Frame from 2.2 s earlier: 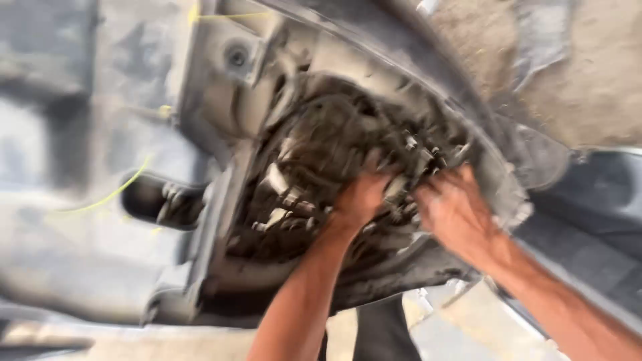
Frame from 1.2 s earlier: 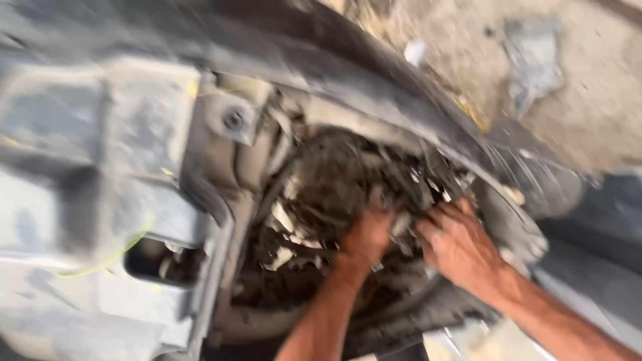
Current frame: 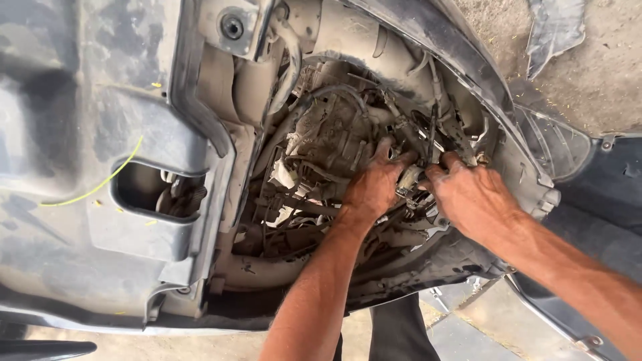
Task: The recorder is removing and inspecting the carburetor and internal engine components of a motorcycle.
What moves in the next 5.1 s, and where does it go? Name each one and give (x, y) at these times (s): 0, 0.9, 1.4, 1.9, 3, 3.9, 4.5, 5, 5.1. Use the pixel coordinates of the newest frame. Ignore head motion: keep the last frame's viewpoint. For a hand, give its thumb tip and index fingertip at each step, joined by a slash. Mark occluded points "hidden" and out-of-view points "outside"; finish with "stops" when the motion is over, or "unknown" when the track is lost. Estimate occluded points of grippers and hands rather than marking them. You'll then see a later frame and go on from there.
metal carburetor: (407, 178) (406, 174) (407, 189) (407, 191) (405, 201) (406, 190) (408, 178) (400, 174) (412, 182)
left hand: (388, 185)/(413, 154) (403, 146)/(405, 135) (390, 148)/(412, 127) (398, 175)/(410, 152) (399, 165)/(418, 145) (405, 164)/(414, 147) (402, 170)/(411, 158) (395, 179)/(406, 154) (396, 185)/(416, 158)
right hand: (435, 188)/(436, 172) (442, 175)/(442, 167) (432, 191)/(439, 189) (437, 194)/(440, 184) (443, 185)/(438, 182) (441, 193)/(440, 185) (439, 196)/(442, 185) (442, 210)/(444, 208) (450, 187)/(443, 177)

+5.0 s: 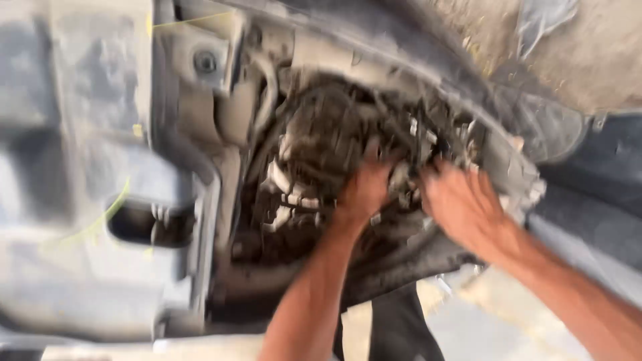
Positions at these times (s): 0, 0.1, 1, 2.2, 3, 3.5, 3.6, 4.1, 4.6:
metal carburetor: (399, 178) (412, 184) (412, 191) (415, 193) (411, 177) (410, 183) (411, 179) (411, 181) (410, 184)
left hand: (395, 182)/(404, 157) (396, 188)/(415, 160) (405, 165)/(418, 137) (405, 174)/(419, 139) (406, 177)/(412, 161) (404, 196)/(414, 157) (400, 192)/(415, 152) (402, 201)/(416, 155) (396, 201)/(413, 158)
right hand: (442, 212)/(444, 209) (448, 190)/(440, 180) (444, 177)/(440, 172) (446, 199)/(442, 183) (460, 195)/(447, 193) (434, 201)/(445, 174) (441, 189)/(443, 167) (433, 188)/(437, 174) (439, 193)/(436, 173)

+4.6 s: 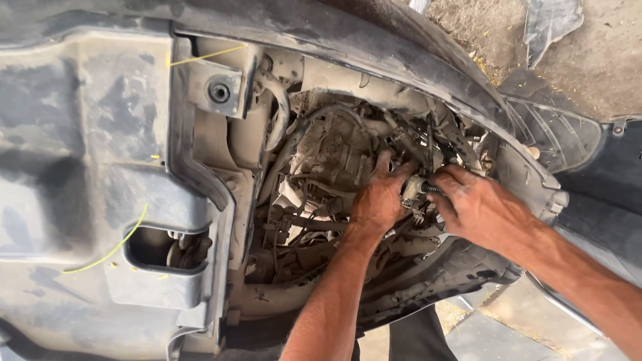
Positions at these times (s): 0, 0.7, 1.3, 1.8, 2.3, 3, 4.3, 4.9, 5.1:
metal carburetor: (412, 191) (413, 190) (420, 191) (412, 207) (430, 189) (370, 200) (400, 219) (426, 296) (433, 303)
black ribbed hose with connector: (431, 189) (428, 186) (479, 198) (545, 212) (511, 235) (534, 205) (500, 200) hidden hidden
left hand: (399, 208)/(415, 164) (403, 199)/(415, 163) (409, 192)/(421, 164) (409, 235)/(406, 176) (440, 212)/(424, 158) (385, 223)/(378, 175) (399, 227)/(403, 168) (427, 307)/(393, 231) (428, 312)/(395, 234)
right hand: (443, 199)/(438, 179) (445, 199)/(443, 188) (462, 192)/(454, 176) (538, 230)/(519, 208) (507, 242)/(491, 226) (543, 224)/(523, 196) (507, 220)/(497, 176) (449, 252)/(443, 232) (439, 260)/(437, 240)

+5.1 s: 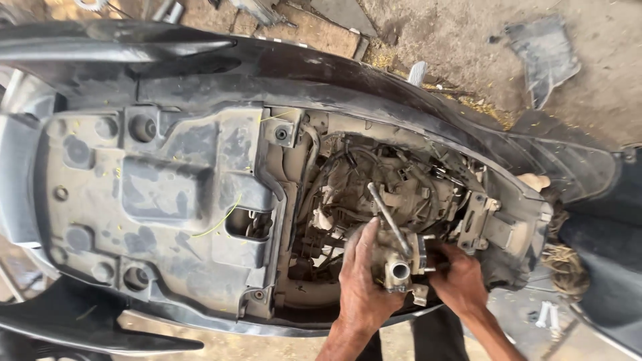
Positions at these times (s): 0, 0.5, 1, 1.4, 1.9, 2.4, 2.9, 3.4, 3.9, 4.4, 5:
metal carburetor: (401, 266) (400, 260) (399, 257) (403, 264) (403, 264) (395, 299) (356, 293) (366, 288) (368, 296) (368, 289) (369, 290)
left hand: (405, 279)/(372, 218) (404, 281)/(376, 219) (406, 281)/(377, 219) (402, 280)/(382, 222) (401, 280)/(381, 223) (391, 311)/(386, 261) (347, 303)/(338, 263) (370, 292)/(340, 267) (365, 302)/(341, 279) (369, 297)/(342, 273) (367, 295)/(346, 271)
right hand: (431, 259)/(430, 244) (429, 254)/(432, 242) (430, 249)/(435, 241) (433, 253)/(435, 240) (434, 250)/(438, 241) (435, 248)/(438, 241) (434, 246)/(438, 239) (464, 261)/(470, 254) (464, 254)/(470, 249) (462, 251)/(469, 247) (460, 252)/(466, 247)

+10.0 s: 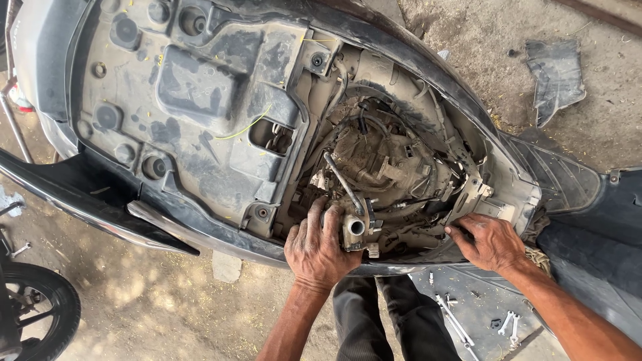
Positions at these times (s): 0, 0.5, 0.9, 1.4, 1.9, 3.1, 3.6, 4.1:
metal carburetor: (357, 228) (355, 228) (354, 228) (355, 228) (358, 230) (367, 207) (367, 210) (383, 220)
left hand: (358, 232)/(337, 207) (369, 239)/(335, 210) (368, 249)/(340, 206) (354, 253)/(341, 206) (367, 241)/(345, 207) (395, 218)/(360, 210) (390, 221)/(363, 217) (398, 228)/(380, 212)
right hand: (449, 230)/(456, 229) (449, 230)/(458, 230) (450, 230)/(457, 228) (449, 231)/(458, 229) (450, 231)/(459, 229) (456, 234)/(464, 230) (463, 238)/(473, 236) (469, 242)/(482, 243)

